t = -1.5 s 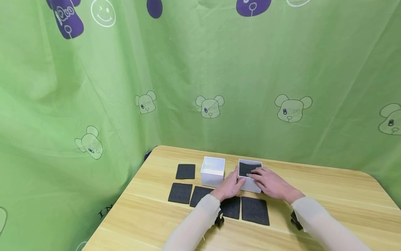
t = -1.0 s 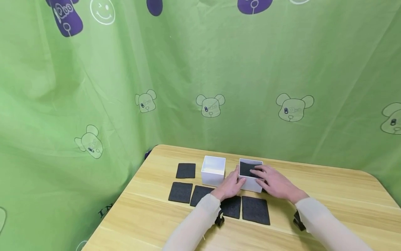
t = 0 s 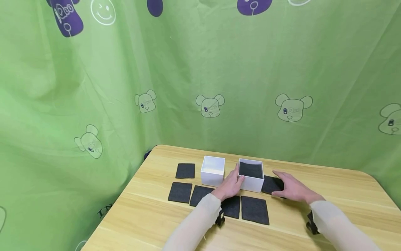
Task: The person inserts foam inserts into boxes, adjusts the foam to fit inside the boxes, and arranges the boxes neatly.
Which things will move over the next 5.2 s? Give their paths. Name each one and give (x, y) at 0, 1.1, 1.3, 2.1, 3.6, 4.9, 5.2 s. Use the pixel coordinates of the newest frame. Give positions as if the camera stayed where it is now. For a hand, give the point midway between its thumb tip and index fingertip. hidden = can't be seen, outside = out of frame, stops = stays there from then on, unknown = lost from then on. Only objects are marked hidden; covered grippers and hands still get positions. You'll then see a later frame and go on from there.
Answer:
black square foam insert: (273, 185) (272, 185) (272, 185) (273, 185) (275, 173) (259, 168) (256, 168)
right hand: (280, 181) (278, 183) (278, 183) (279, 183) (281, 173) (266, 166) (263, 166)

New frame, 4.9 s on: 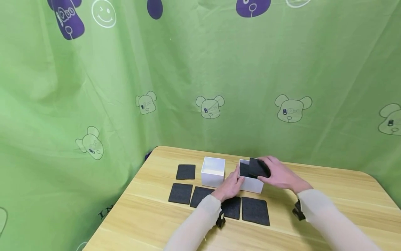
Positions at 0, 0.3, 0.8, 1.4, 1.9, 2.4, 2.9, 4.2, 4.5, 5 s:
black square foam insert: (259, 168) (256, 169) (254, 169) (254, 169) (253, 169) (253, 168) stops
right hand: (266, 167) (263, 167) (261, 168) (263, 170) (262, 170) (262, 170) (263, 170) (259, 172) stops

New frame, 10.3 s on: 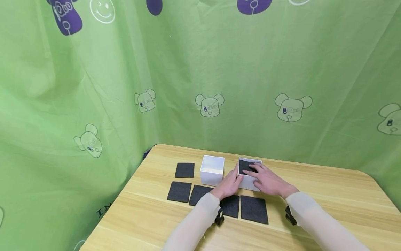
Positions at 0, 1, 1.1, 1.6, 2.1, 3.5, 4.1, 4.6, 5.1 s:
right hand: (257, 174) (257, 174) (257, 174) (258, 171) (256, 171) (264, 173) (271, 189) (267, 206) (262, 207)

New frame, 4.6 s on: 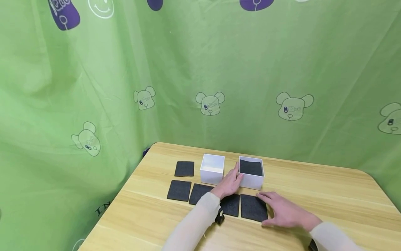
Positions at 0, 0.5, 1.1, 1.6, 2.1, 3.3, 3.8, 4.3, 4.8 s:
black square foam insert: (254, 208) (254, 208) (254, 208) (254, 208) (258, 199) (261, 168) (256, 165) (256, 166) (256, 169)
right hand: (267, 206) (263, 207) (262, 205) (261, 206) (266, 198) (270, 168) (264, 165) (265, 167) (265, 169)

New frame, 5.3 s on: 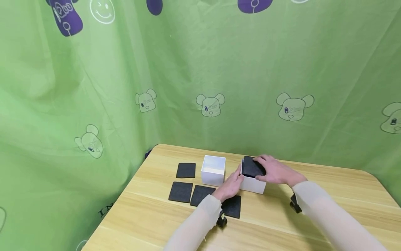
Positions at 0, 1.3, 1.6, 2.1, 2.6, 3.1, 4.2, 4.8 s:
right hand: (263, 167) (261, 167) (261, 167) (261, 170) (260, 171) (269, 171) stops

